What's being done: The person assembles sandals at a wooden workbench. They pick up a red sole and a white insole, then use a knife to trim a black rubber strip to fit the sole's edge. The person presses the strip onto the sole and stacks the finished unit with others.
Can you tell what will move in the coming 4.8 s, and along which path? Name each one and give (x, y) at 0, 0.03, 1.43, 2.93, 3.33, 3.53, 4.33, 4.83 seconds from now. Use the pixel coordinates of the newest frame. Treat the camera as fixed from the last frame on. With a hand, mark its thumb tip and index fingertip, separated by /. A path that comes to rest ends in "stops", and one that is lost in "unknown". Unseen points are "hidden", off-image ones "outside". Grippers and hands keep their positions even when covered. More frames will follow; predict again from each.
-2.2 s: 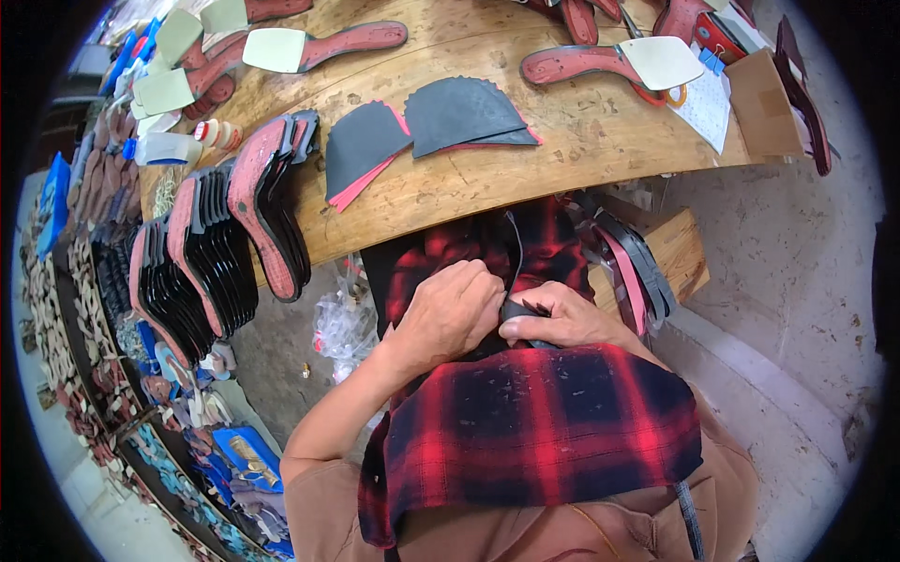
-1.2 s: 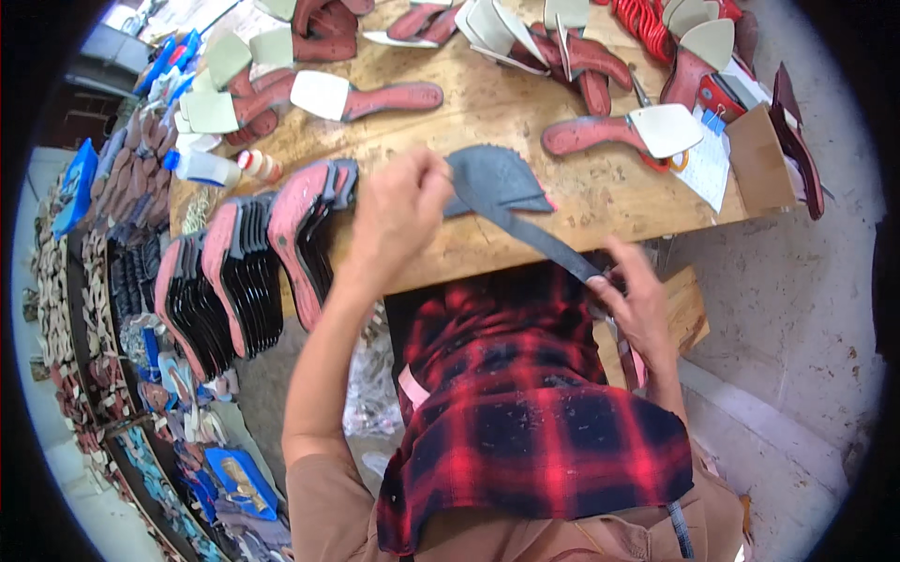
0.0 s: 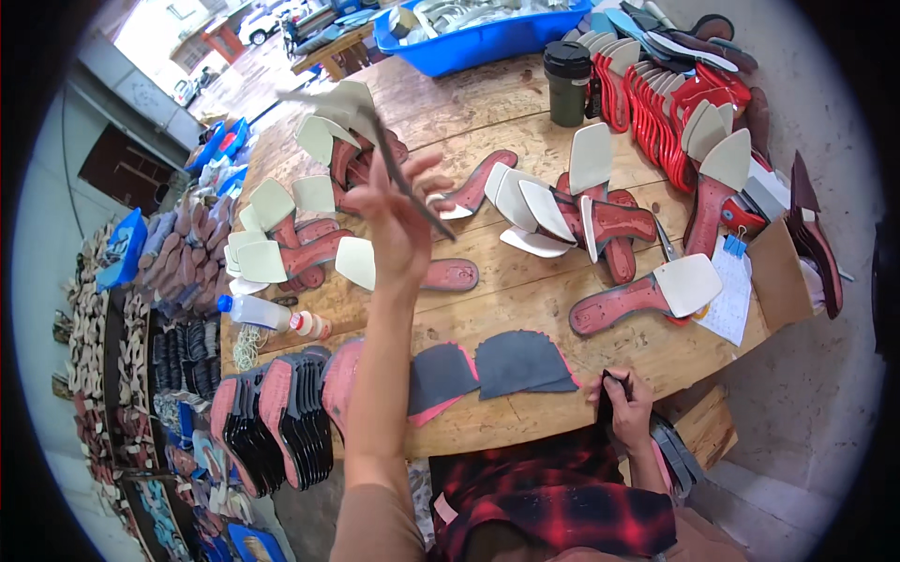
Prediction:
black rubber strip: (606, 400) (606, 401) (590, 421) (587, 449) (645, 433) (640, 452) (599, 436) (636, 403)
red sole with white toe pad: (387, 157) (388, 178) (561, 459) (557, 453) (614, 493) (601, 501) (592, 476) (577, 462)
small dark trimming knife: hidden hidden (625, 407) hidden hidden hidden (626, 453) hidden
left hand: (399, 156)/(410, 139) (382, 172)/(407, 150) (571, 444)/(575, 425) (572, 452)/(566, 461) (569, 549)/(569, 482) (563, 536)/(559, 481) (601, 495)/(612, 450) (579, 473)/(582, 420)
right hand: (610, 379)/(603, 375) (608, 378)/(601, 374) (597, 413)/(595, 412) (616, 457)/(604, 471) (631, 447)/(618, 446) (626, 449)/(610, 451) (652, 403)/(605, 404) (646, 398)/(626, 413)

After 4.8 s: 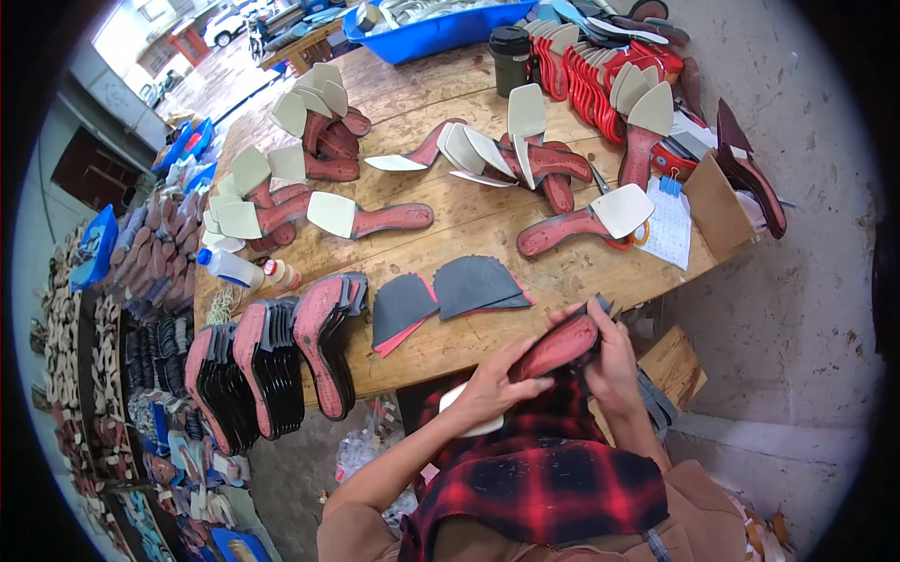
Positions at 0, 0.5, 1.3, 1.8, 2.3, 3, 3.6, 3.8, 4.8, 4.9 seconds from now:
black rubber strip: (588, 308) (558, 307) (595, 260) (629, 335) (614, 273) (623, 313) (589, 323) (596, 316) (610, 333) (626, 336)
red sole with white toe pad: (537, 360) (540, 378) (552, 326) (525, 372) (546, 287) (564, 358) (563, 388) (560, 401) (541, 386) (548, 379)
small dark trimming knife: hidden hidden (625, 272) (652, 348) hidden hidden (607, 352) (601, 348) (609, 359) (621, 362)
left hand: (544, 386)/(539, 334) (543, 360)/(541, 364) (590, 363)/(562, 278) (547, 397)/(555, 328) (590, 282)/(551, 221) (549, 256)/(552, 245) (550, 311)/(538, 284) (566, 339)/(581, 324) (483, 300)/(507, 285) (522, 278)/(526, 265)
right hand: (595, 299)/(579, 315) (600, 296)/(584, 316) (604, 249)/(571, 236) (660, 304)/(636, 310) (590, 269)/(581, 256) (602, 318)/(585, 317) (615, 309)/(592, 312) (602, 314)/(587, 320) (583, 339)/(557, 333) (596, 336)/(570, 327)

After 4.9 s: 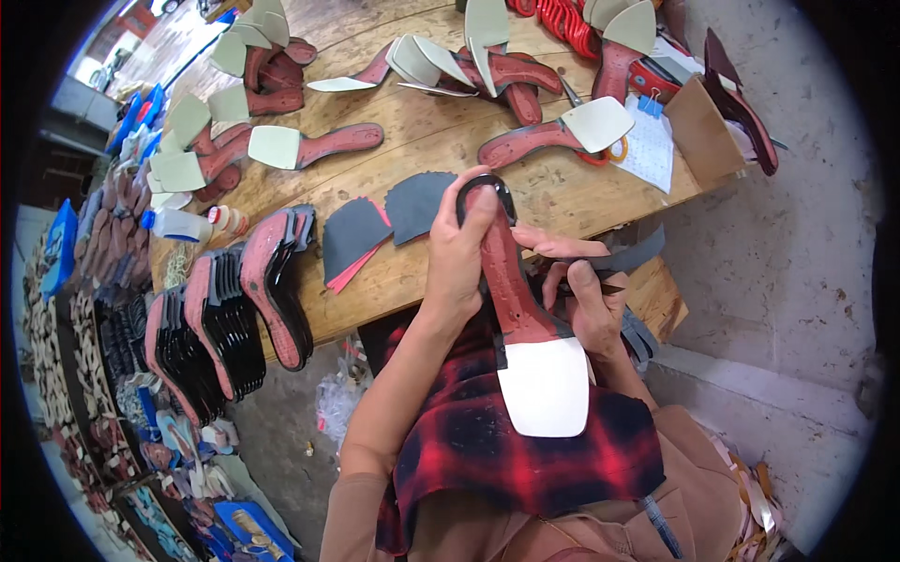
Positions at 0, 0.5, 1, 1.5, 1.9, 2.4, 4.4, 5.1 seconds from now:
black rubber strip: (612, 260) (600, 250) (559, 208) (540, 256) (532, 272) (543, 296) (542, 322) (515, 322)
red sole with white toe pad: (520, 309) (533, 308) (536, 241) (549, 276) (536, 295) (551, 312) (516, 318) (498, 314)
small dark trimming knife: (607, 289) hidden hidden hidden hidden (609, 270) hidden hidden
left hand: (485, 191)/(489, 179) (490, 200)/(492, 189) (478, 199)/(495, 193) (518, 341)/(523, 261) (502, 345)/(510, 282) (568, 391)/(547, 294) (505, 304)/(499, 323) (481, 311)/(486, 272)
right hand: (577, 258)/(545, 248) (563, 274)/(538, 264) (527, 297)/(535, 215) (573, 226)/(542, 225) (565, 289)/(548, 250) (583, 255)/(568, 262) (536, 264)/(522, 261) (508, 260)/(488, 250)

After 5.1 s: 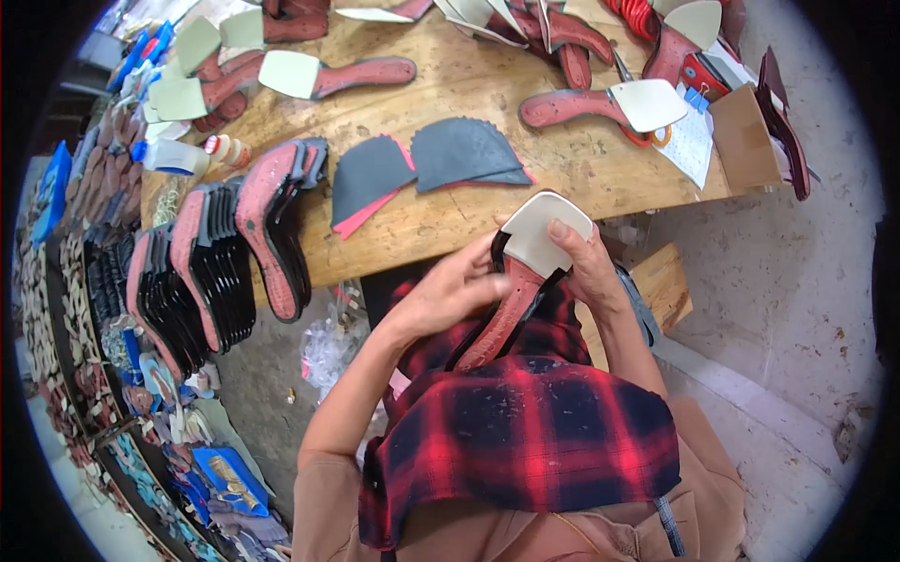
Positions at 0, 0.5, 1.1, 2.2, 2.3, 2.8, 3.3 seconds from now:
black rubber strip: (541, 292) (480, 182) (376, 122) (313, 345) (316, 333) (333, 270) hidden
red sole with white toe pad: (523, 281) (444, 153) (407, 141) (324, 301) (383, 285) (350, 238) (340, 245)
small dark trimming knife: hidden (515, 181) hidden hidden hidden hidden (506, 159)
dark gray toe cover piece: (368, 176) (368, 176) (368, 176) (357, 179) (356, 182) (362, 110) (427, 181)
left hand: (506, 276)/(514, 234) (387, 117)/(399, 116) (414, 155)/(433, 139) (357, 357)/(384, 323) (409, 341)/(408, 322) (366, 289)/(393, 243) (309, 265)/(370, 231)
right hand: (546, 225)/(520, 210) (475, 178)/(477, 200) (469, 208)/(476, 204) (390, 194)/(375, 185) (391, 196)/(380, 191) (382, 156)/(372, 140) (471, 154)/(473, 177)

